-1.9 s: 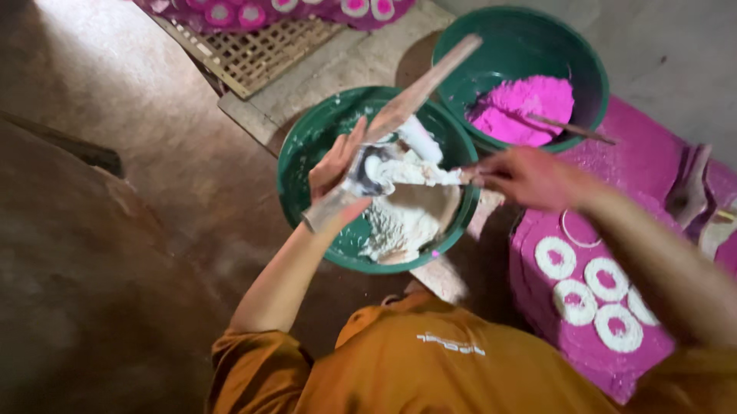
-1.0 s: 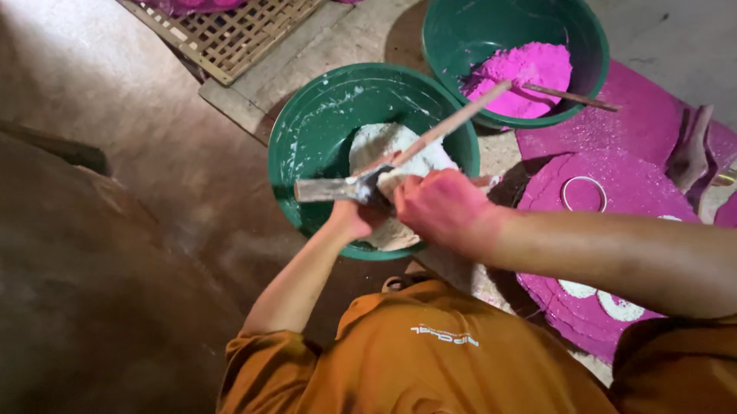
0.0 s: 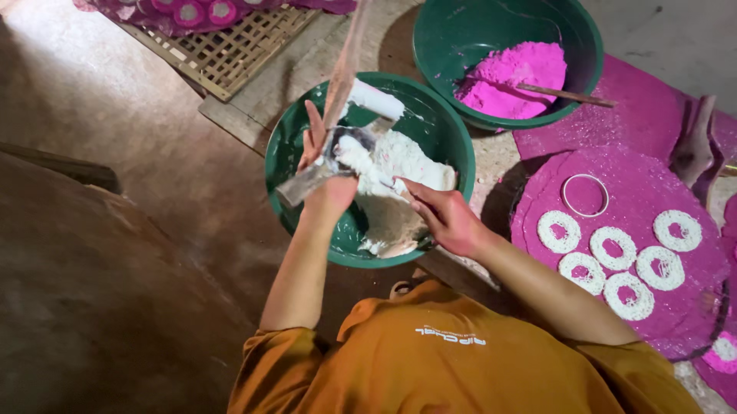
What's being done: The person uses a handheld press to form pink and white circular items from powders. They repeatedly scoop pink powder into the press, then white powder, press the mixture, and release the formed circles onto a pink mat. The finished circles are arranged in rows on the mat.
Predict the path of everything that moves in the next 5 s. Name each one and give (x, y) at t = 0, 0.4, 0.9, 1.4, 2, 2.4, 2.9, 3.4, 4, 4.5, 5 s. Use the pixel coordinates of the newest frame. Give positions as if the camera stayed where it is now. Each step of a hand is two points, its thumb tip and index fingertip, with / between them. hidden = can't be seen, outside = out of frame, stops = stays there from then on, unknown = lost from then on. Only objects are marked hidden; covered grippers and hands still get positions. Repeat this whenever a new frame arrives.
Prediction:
wooden hand press with brass nozzle for white dough: (341, 149) (289, 138) (592, 312) (682, 366) outside outside outside (635, 328) (631, 294) (614, 289) (610, 267)
wooden-handled spatula for white dough: (397, 190) (411, 225) (419, 225) (428, 225) stops
thin white ring mold: (585, 194) (585, 194) (585, 194) (585, 194) (585, 194) (585, 194) (562, 284) (580, 279) stops
round tray with pink mesh mat: (616, 247) (616, 247) (616, 247) (616, 247) (600, 263) (614, 276) (630, 272) stops
left hand: (360, 150)/(339, 120) (325, 158)/(319, 143) (550, 346)/(570, 309) (690, 412)/(696, 379) (551, 206)/(541, 189) (527, 279)/(503, 244) (538, 317)/(564, 306) (593, 228)/(669, 213) (566, 206)/(583, 199) (544, 199)/(563, 204) (553, 171)/(567, 183)
right hand: (417, 205)/(402, 181) (422, 227)/(406, 215) outside outside outside/(707, 377) outside/(714, 373) outside/(691, 367) (692, 382)/(603, 374) (683, 338)/(635, 364) (659, 323)/(640, 347) (643, 300)/(614, 305)

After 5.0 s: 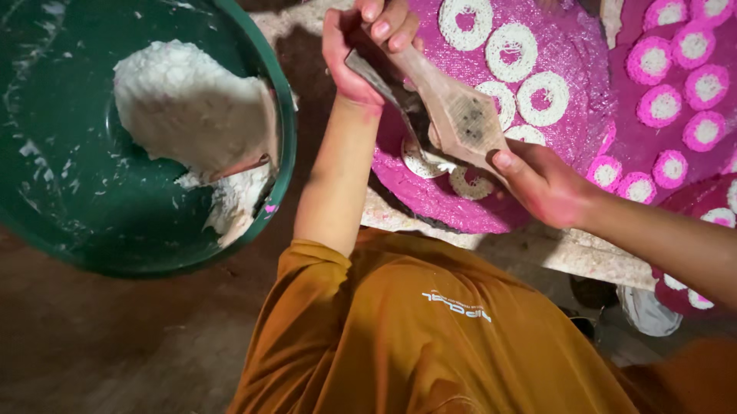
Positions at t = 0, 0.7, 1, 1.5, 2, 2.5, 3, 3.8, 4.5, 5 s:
wooden hand press with brass nozzle for white dough: (455, 124) (615, 167) (657, 181) (694, 179) (639, 154) (487, 160) (498, 124) (463, 89) (591, 113) (649, 148)
thin white ring mold: (427, 154) (427, 154) (440, 149) (475, 89) (488, 128) (488, 128) (488, 128) (488, 128) (443, 121) (416, 114)
round tray with pink mesh mat: (489, 109) (489, 109) (489, 109) (489, 109) (473, 99) stops
left hand: (340, 9)/(365, 22) (459, 149)/(460, 77) (429, 183)/(438, 108) (435, 116)/(448, 35) (349, 55)/(346, 14) (399, 75)/(451, 25) (382, 24)/(409, 26) outside/(373, 9) (431, 142)/(434, 60) (410, 147)/(386, 57)
right hand: (497, 150)/(478, 155) (619, 223)/(606, 201) (639, 243)/(591, 240) (662, 244)/(616, 220) (609, 219)/(578, 202) (534, 224)/(501, 196) (558, 143)/(538, 180) (501, 114)/(501, 127) (653, 158)/(589, 163) (699, 213)/(614, 184)

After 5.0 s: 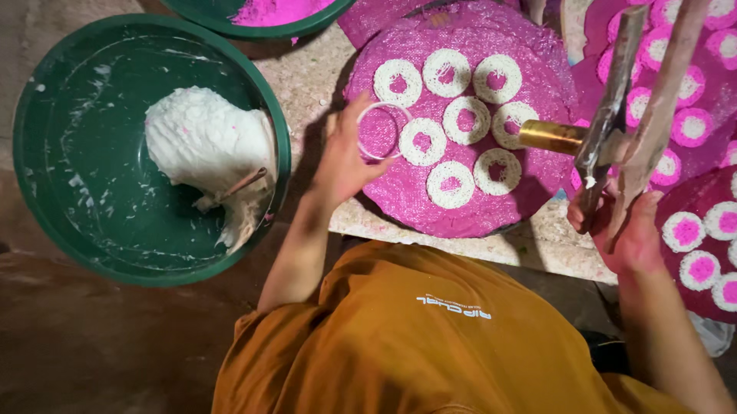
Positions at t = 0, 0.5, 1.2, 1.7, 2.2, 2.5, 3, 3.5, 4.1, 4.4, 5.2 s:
wooden hand press with brass nozzle for white dough: (610, 144) (577, 134) (371, 112) (373, 106) (375, 118) (470, 75) (563, 125) (553, 156) outside outside outside
wooden-handled spatula for white dough: (240, 186) (240, 186) (240, 186) (240, 186) (240, 186) (240, 186) (240, 186) (240, 186) (240, 186) (240, 186) (188, 191)
thin white ring mold: (383, 131) (368, 136) (358, 143) (358, 143) (358, 143) (357, 137) (382, 175) (395, 195) (360, 177) stops
left hand: (393, 164)/(363, 91) (382, 165)/(349, 98) (249, 63)/(275, 80) (267, 69)/(287, 85) (280, 73)/(294, 92) (376, 150)/(329, 89) (394, 210)/(363, 143) (415, 223)/(393, 157) (331, 375)/(346, 353) (220, 405)/(228, 368) outside
right hand: (665, 199)/(589, 182) (630, 172)/(564, 177) (412, 108)/(443, 146) (404, 110)/(433, 124) (412, 117)/(430, 139) (522, 89)/(518, 133) (603, 167)/(547, 177) (553, 198)/(540, 211) outside/(383, 368) outside/(302, 404) (135, 218)/(119, 207)

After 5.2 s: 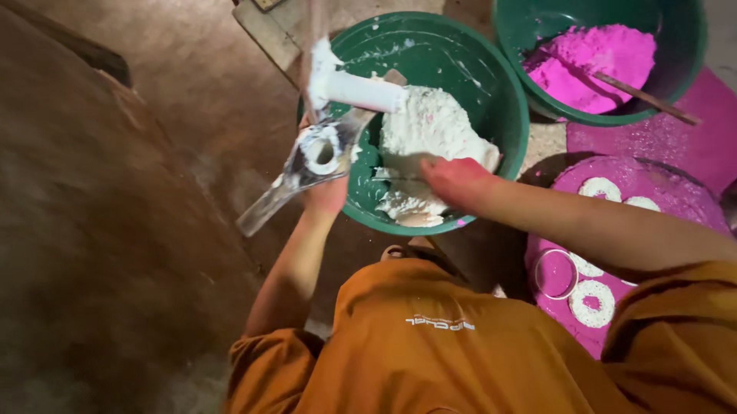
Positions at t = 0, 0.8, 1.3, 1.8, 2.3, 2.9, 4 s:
wooden hand press with brass nozzle for white dough: (325, 140) (325, 138) (363, 132) (424, 165) (428, 164) (433, 159) (406, 87)
wooden-handled spatula for white dough: (409, 175) (436, 175) (459, 175) (459, 168) (463, 172) (445, 172) (471, 175)
left hand: (349, 142)/(329, 120) (347, 131)/(326, 111) (391, 133)/(364, 105) (444, 180)/(447, 144) (446, 182)/(445, 154) (442, 174)/(451, 130) (430, 108)/(417, 65)
right hand: (430, 182)/(421, 164) (436, 175)/(445, 176) (513, 192)/(485, 172) (480, 187)/(475, 178) (531, 196)/(513, 170) (495, 190)/(486, 179) (488, 186)/(477, 158)

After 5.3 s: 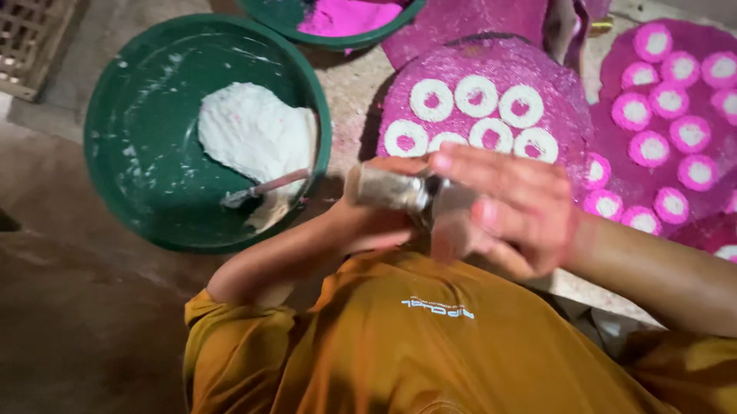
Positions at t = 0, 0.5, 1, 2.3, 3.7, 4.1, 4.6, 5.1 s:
wooden hand press with brass nozzle for white dough: (428, 198) (511, 186) (468, 167) (548, 169) outside stops
wooden hand press with brass nozzle for pink dough: (569, 28) hidden hidden hidden outside outside (492, 157) (457, 164)
thin white ring mold: (418, 187) (418, 187) (418, 187) (435, 185) (345, 203) (350, 191) stops
left hand: (445, 217)/(460, 189) (390, 159)/(449, 88) (355, 107)/(377, 110) (444, 186)/(415, 141) (366, 216)/(323, 190) (364, 202)/(330, 176) (371, 73)/(444, 50) (361, 97)/(393, 120)
right hand: (469, 234)/(471, 192) (588, 209)/(528, 223) (523, 176)/(505, 214) (614, 189)/(570, 217) outside (590, 29)/(622, 21) (543, 176)/(521, 206) (494, 180)/(494, 192)

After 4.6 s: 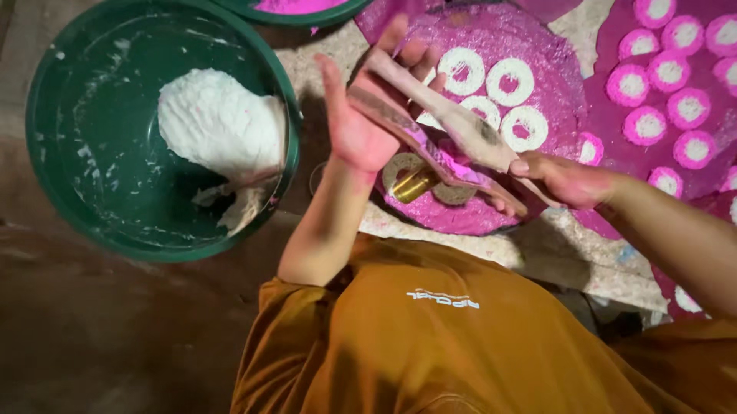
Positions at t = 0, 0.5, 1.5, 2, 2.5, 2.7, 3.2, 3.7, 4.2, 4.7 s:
wooden hand press with brass nozzle for pink dough: (461, 147) (428, 154) (374, 81) (402, 35) (398, 31) (398, 55) (430, 98) (406, 91) (286, 333) (108, 176)
left hand: (320, 64)/(397, 35) (319, 88)/(355, 111) (250, 20)/(287, 37) outside outside outside (346, 31)/(364, 51) (274, 4)/(331, 20) (303, 331)/(306, 309) (19, 185)/(78, 172)
right hand: (516, 162)/(497, 193) (466, 168)/(470, 179) (410, 94)/(417, 111) (449, 49)/(463, 88) (426, 47)/(439, 60) (432, 66)/(429, 98) (464, 117)/(467, 118) (452, 107)/(433, 122) (370, 330)/(326, 223) (272, 216)/(299, 181)

